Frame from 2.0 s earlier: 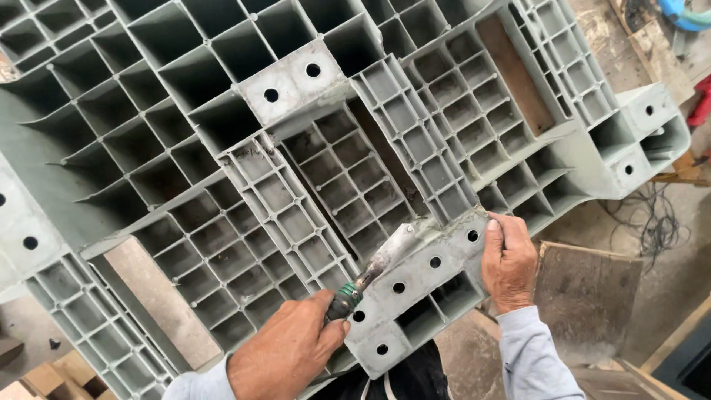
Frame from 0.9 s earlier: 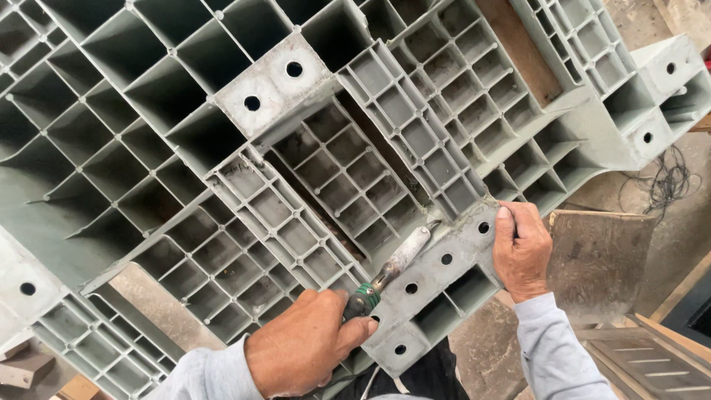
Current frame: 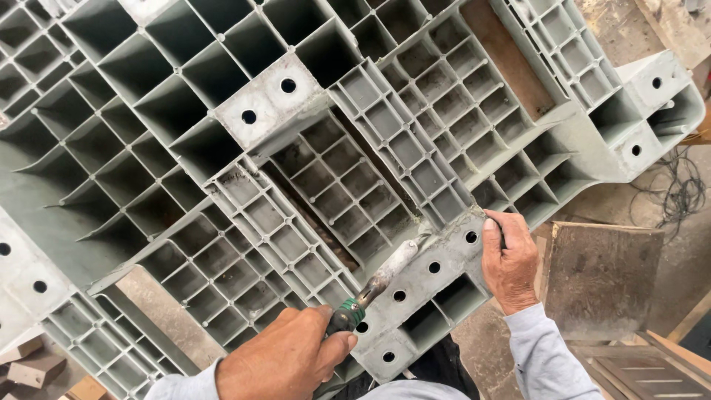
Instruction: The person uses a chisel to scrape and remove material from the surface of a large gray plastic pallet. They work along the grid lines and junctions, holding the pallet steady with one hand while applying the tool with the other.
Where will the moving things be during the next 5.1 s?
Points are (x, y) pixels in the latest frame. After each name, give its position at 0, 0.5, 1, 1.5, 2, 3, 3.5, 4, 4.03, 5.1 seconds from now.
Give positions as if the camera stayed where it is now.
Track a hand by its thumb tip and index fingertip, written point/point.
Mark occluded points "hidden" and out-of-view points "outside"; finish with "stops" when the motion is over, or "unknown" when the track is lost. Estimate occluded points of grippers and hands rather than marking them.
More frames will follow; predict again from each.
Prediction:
green-handled chisel-like tool: (364, 299) (373, 295) (373, 295) (375, 301) (372, 304) (374, 308) (371, 313) (377, 315) (378, 316) (371, 316)
left hand: (351, 337)/(323, 352) (357, 336)/(332, 348) (359, 337)/(334, 349) (341, 360)/(338, 342) (342, 360)/(333, 352) (355, 360)/(336, 353) (358, 377)/(360, 363) (368, 378)/(360, 386) (368, 377)/(361, 386) (361, 373)/(354, 382)
right hand: (490, 221)/(488, 212) (493, 219)/(490, 210) (494, 220)/(489, 210) (490, 221)/(489, 209) (491, 222)/(490, 208) (488, 223)/(488, 215) (454, 257)/(476, 226) (431, 301)/(449, 270) (428, 305)/(446, 274) (422, 305)/(436, 276)

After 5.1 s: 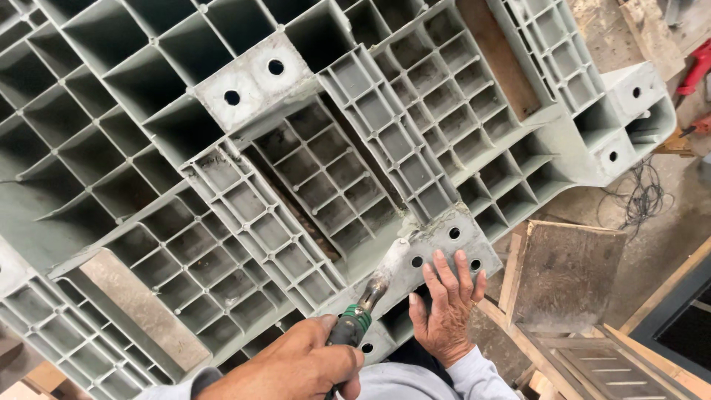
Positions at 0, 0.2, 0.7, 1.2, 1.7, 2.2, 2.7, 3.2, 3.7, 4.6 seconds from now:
green-handled chisel-like tool: (367, 303) (369, 304) (373, 298) (377, 297) (374, 293) (359, 280) (366, 275) (367, 270) (372, 272) (364, 274)
left hand: (357, 360)/(350, 369) (361, 361)/(350, 372) (356, 359)/(341, 379) (363, 359)/(347, 382) (354, 352)/(344, 356) (337, 339)/(318, 314) (353, 320)/(334, 319) (353, 313)/(341, 340) (362, 316)/(348, 343) (347, 320)/(328, 315)

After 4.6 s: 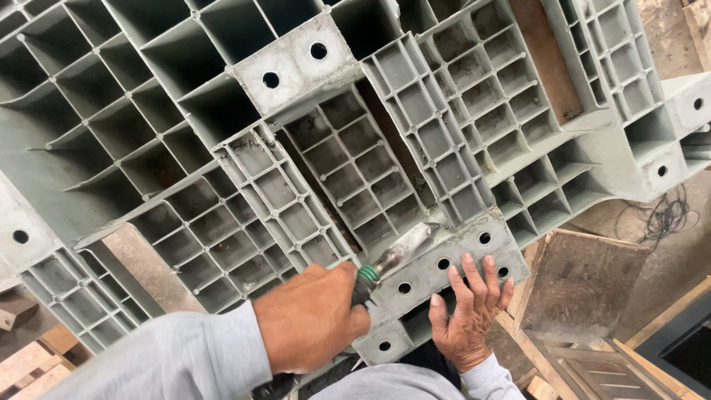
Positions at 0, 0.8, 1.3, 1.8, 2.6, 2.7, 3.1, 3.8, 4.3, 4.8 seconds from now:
green-handled chisel-like tool: (378, 269) (367, 229) (378, 210) (367, 223) (362, 218) (361, 222) (366, 223) (367, 226) (400, 243) (409, 247)
left hand: (356, 313)/(335, 305) (378, 233)/(376, 200) (418, 226)/(395, 196) (408, 220)/(378, 191) (408, 218)/(380, 190) (408, 219)/(381, 187) (409, 223)/(377, 196) (409, 225)/(370, 201) (428, 231)/(398, 216) (442, 230)/(410, 224)
right hand: (435, 294)/(451, 268) (430, 296)/(448, 268) (427, 299)/(441, 270) (428, 296)/(440, 268) (428, 296)/(441, 267) (428, 296)/(441, 267) (428, 295)/(441, 266) (427, 293)/(440, 265) (419, 295)/(439, 271) (418, 294)/(437, 269)

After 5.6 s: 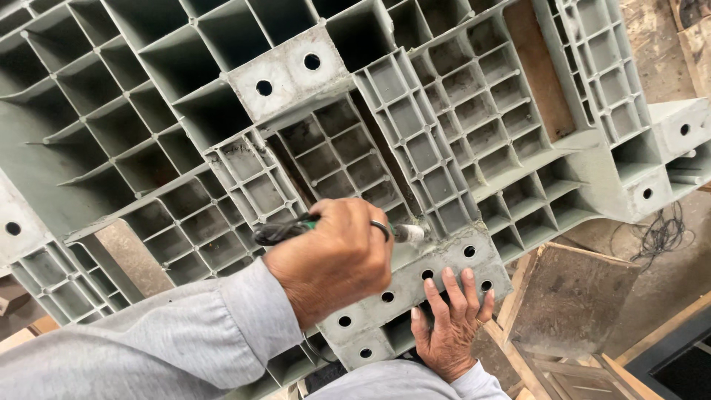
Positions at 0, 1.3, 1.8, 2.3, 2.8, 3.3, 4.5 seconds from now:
green-handled chisel-like tool: (333, 228) (351, 242) (347, 251) (343, 239) (341, 250) (333, 248) (352, 225)
left hand: (355, 232)/(336, 217) (392, 231)/(356, 216) (382, 239)/(351, 227) (380, 229)/(354, 212) (381, 239)/(353, 219) (391, 238)/(357, 212) (385, 225)/(358, 207)

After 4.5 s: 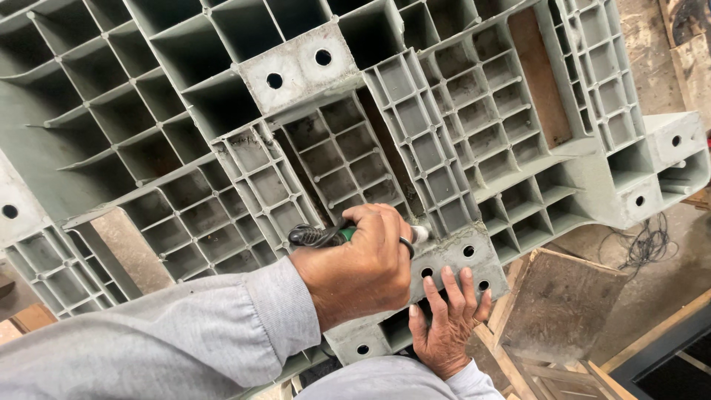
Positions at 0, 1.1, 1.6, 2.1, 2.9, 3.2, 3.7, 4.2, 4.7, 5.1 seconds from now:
green-handled chisel-like tool: (353, 233) (356, 242) (332, 222) (349, 233) (374, 229) (357, 222) (353, 219) (352, 225) (360, 222) (356, 233)
left hand: (386, 234)/(360, 216) (405, 241)/(353, 229) (349, 209)/(318, 224) (378, 232)/(355, 214) (412, 230)/(377, 218) (390, 220)/(359, 217) (380, 222)/(357, 215) (394, 231)/(367, 211) (400, 226)/(369, 208) (399, 236)/(366, 222)

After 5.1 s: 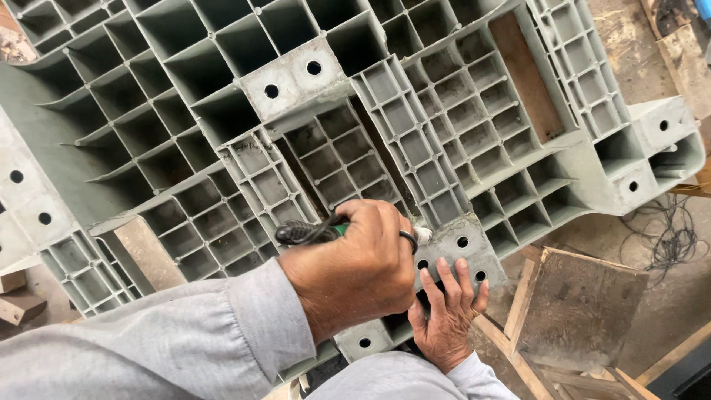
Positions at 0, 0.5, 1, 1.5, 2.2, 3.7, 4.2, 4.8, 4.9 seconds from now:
green-handled chisel-like tool: (347, 230) (429, 274) (489, 334) (544, 241) (499, 231) (376, 185) (340, 157) (364, 149) (361, 144)
left hand: (388, 232)/(355, 219) (394, 328)/(377, 283) outside/(438, 359) outside outside/(481, 386) (258, 187)/(282, 194) (256, 192)/(280, 203) (261, 185)/(286, 198) (263, 183)/(287, 195)
right hand: (412, 301)/(423, 271) (426, 330)/(416, 296) (443, 356)/(443, 324) (554, 296)/(573, 264) (543, 270)/(530, 219) (398, 226)/(394, 173) (358, 187)/(362, 135) (383, 171)/(376, 123) (389, 172)/(384, 123)

